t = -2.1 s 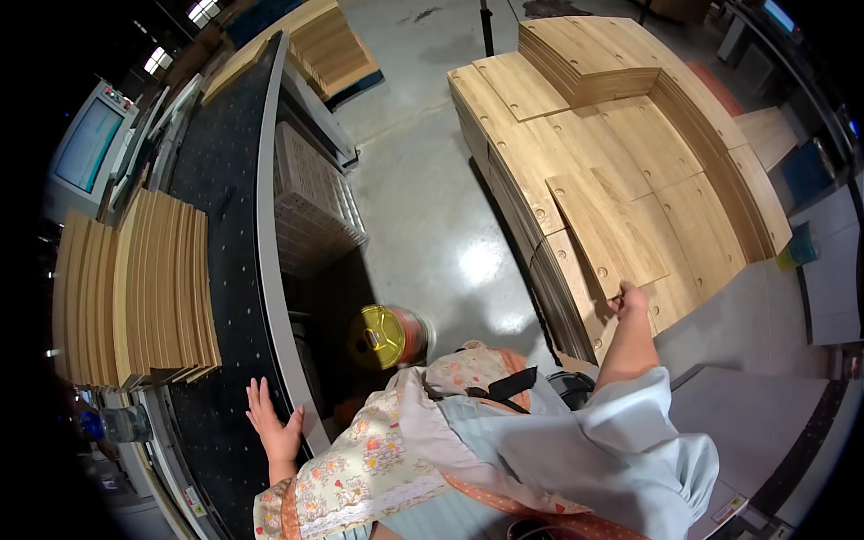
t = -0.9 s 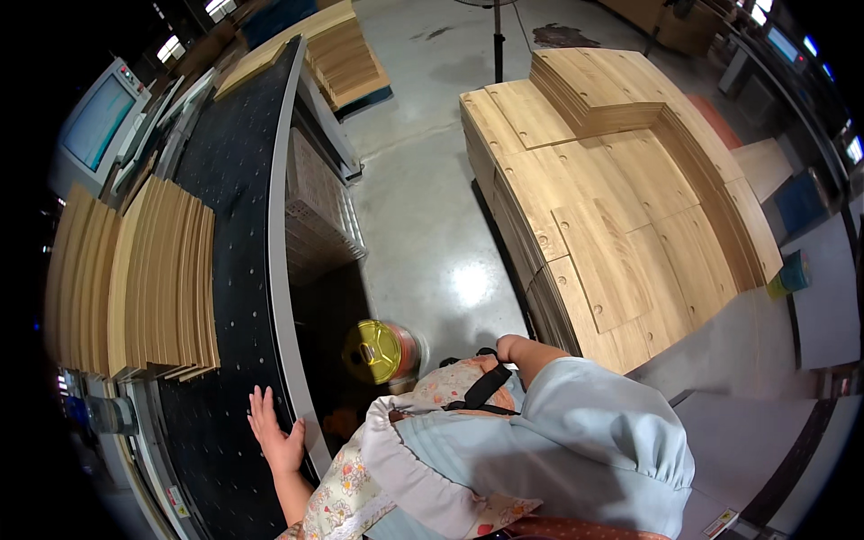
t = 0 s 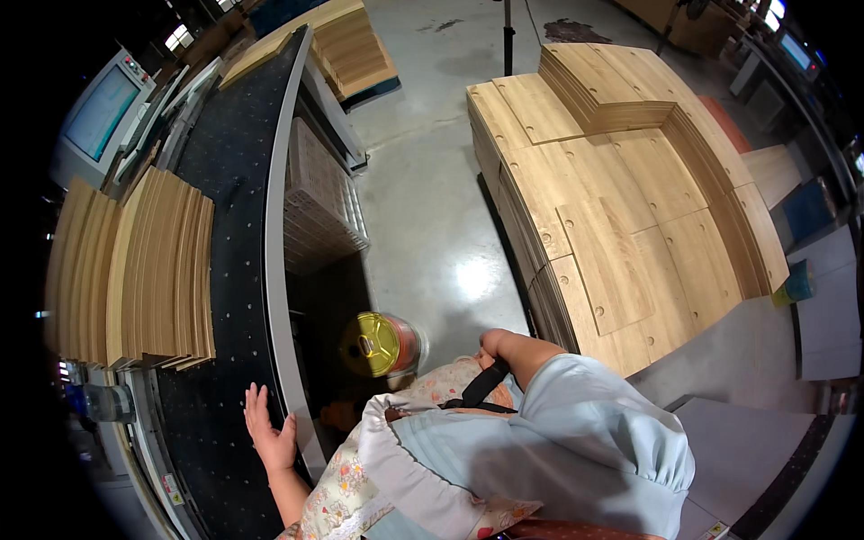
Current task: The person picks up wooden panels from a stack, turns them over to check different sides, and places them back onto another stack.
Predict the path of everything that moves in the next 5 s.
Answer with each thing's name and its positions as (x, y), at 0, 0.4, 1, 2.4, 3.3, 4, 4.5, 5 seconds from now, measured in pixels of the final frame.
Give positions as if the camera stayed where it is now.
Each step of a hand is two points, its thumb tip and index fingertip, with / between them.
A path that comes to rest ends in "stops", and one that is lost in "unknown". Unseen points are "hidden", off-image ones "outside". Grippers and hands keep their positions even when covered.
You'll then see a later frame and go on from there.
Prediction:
right hand: (478, 359)/(482, 351) (470, 354)/(473, 348) (483, 348)/(478, 340) (478, 354)/(475, 348) (615, 219)/(643, 215) (559, 236)/(572, 222) (596, 255)/(621, 261) (623, 309)/(637, 326)

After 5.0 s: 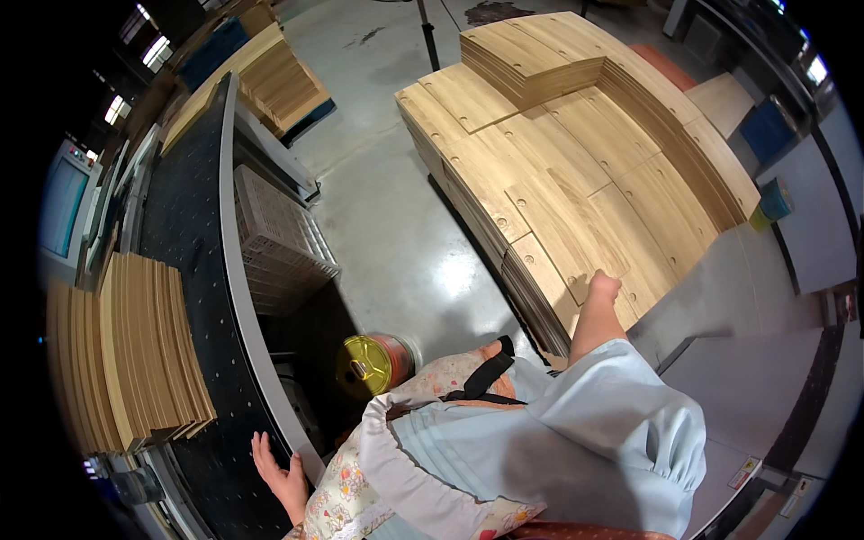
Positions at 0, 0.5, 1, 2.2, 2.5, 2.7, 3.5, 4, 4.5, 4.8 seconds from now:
left hand: (293, 460)/(265, 435) (292, 463)/(264, 438) (291, 463)/(263, 438) (292, 463)/(264, 436) (303, 464)/(274, 439) (306, 461)/(277, 437) outside stops
right hand: (596, 272)/(615, 285) (578, 272)/(596, 283) (570, 287)/(570, 294) (518, 290)/(517, 293) (465, 335)/(463, 333) (453, 335)/(457, 332) (256, 393)/(251, 393) (264, 401)/(258, 405) stops

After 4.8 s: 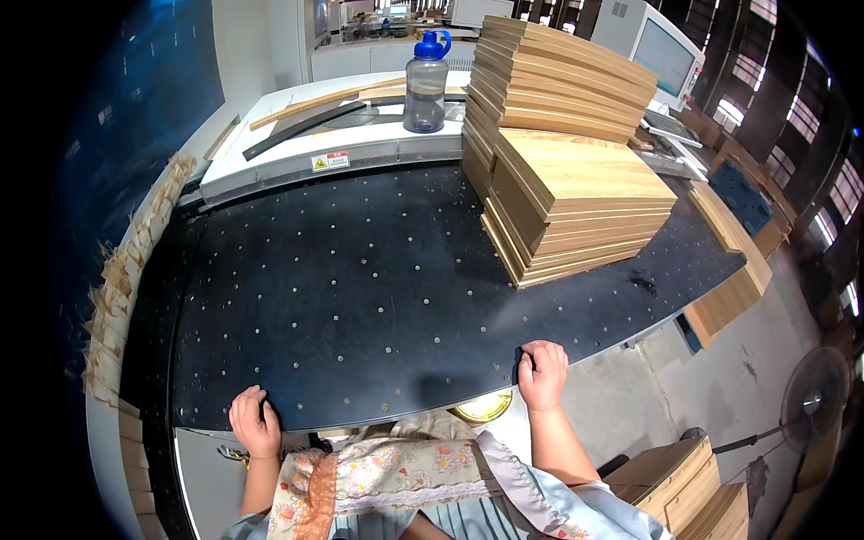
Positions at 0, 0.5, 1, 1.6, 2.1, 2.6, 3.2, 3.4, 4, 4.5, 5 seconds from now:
plain wooden panel: (585, 163) (585, 163) (585, 163) (585, 163) (585, 163) (585, 163) (585, 163) (585, 163) (596, 174) (607, 180) (636, 250)
left hand: (264, 406)/(261, 396) (261, 403)/(259, 394) (286, 383)/(279, 364) (297, 384)/(287, 359) (277, 413)/(263, 382) (302, 432)/(280, 399) (303, 433)/(280, 401) unknown
right hand: (528, 358)/(526, 351) (524, 363)/(524, 354) (506, 358)/(509, 352) (503, 356)/(507, 351) (511, 366)/(516, 354) (526, 367)/(525, 355) (537, 338)/(546, 322) (546, 234)/(573, 208) (575, 208)/(597, 193) (623, 206)/(617, 208) (604, 351)/(620, 310)

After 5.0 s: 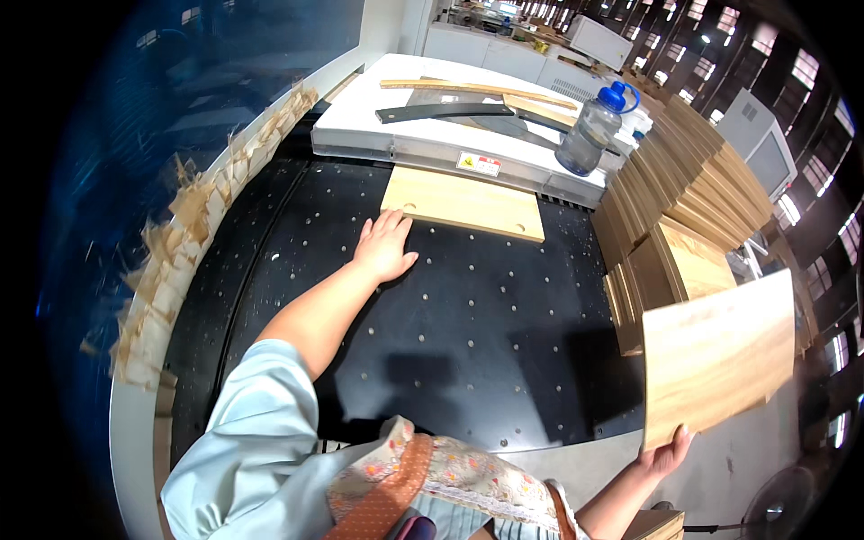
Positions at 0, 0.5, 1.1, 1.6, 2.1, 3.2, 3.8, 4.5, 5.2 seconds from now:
wooden panel with drilled holes: (463, 204) (456, 212) (465, 345) stops
plain wooden panel: (720, 354) (689, 374) (458, 262) (450, 270) (457, 207) (450, 222) (428, 220) (449, 68) (456, 203)
left hand: (412, 258)/(406, 220) (406, 257)/(404, 235) (371, 408)/(366, 374) (375, 315)/(394, 275) (381, 219)/(375, 206) (312, 271)/(357, 249) (417, 280)/(434, 271) (423, 182)/(417, 148) (438, 267)/(468, 245)
right hand: (684, 429)/(697, 399) (646, 445)/(666, 407) (465, 294)/(463, 278) (450, 290)/(452, 276) (483, 304)/(479, 291) (472, 273)/(468, 258) (459, 277)/(457, 256) (447, 276)/(429, 269) (458, 289)/(456, 269)

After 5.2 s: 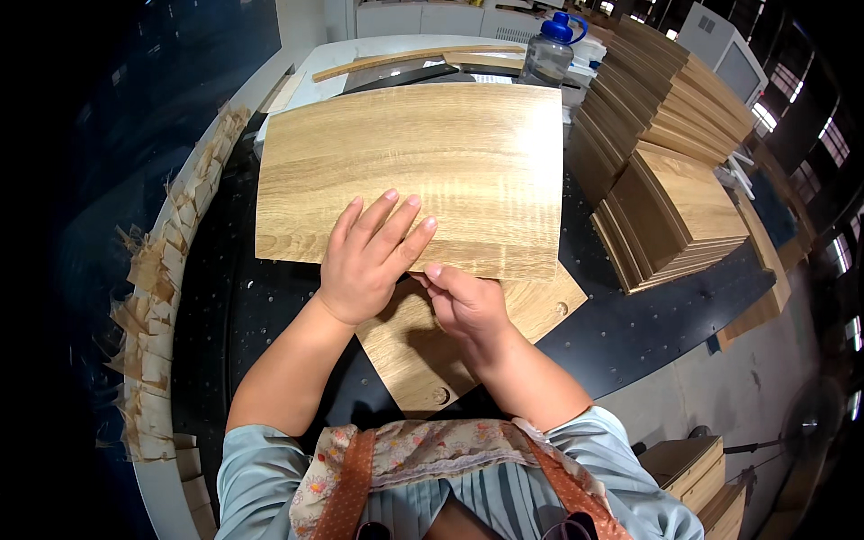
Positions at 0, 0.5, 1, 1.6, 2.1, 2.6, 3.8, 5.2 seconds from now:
wooden panel with drilled holes: (452, 337) (452, 337) (452, 337) (452, 337) (452, 337) (452, 337) (513, 365) outside
plain wooden panel: (412, 178) (365, 220) (302, 195) (296, 191) (295, 193) (294, 187) hidden hidden
left hand: (406, 253)/(430, 221) (377, 257)/(400, 225) (338, 226)/(343, 195) (370, 206)/(359, 178) (385, 204)/(386, 189) (372, 205)/(374, 181) (521, 334)/(527, 299) (624, 368)/(653, 358)
right hand: (433, 269)/(426, 249) (408, 243)/(401, 245) (594, 292)/(589, 281) (588, 361)/(606, 343) (583, 363)/(601, 347) (564, 360)/(589, 342) (600, 399)/(602, 394) outside

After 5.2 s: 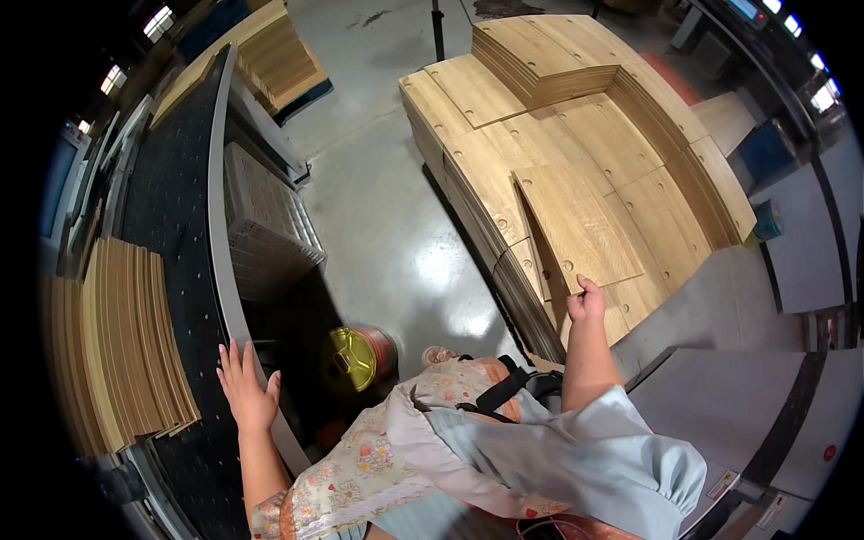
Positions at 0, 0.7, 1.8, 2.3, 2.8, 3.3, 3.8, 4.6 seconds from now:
wooden panel with drilled holes: (576, 227) (559, 227) hidden hidden hidden hidden hidden hidden
plain wooden panel: (92, 344) (92, 344) (101, 351) (109, 304) (134, 355) (206, 494) outside outside
left hand: (270, 377)/(246, 343) (265, 398)/(248, 375) outside outside outside outside outside outside
right hand: (579, 280)/(587, 272) (469, 332)/(474, 334) (127, 402)/(110, 387) (111, 307)/(119, 307) (125, 355)/(126, 350) (262, 495)/(231, 487) (280, 526)/(257, 519) (284, 528)/(282, 522)

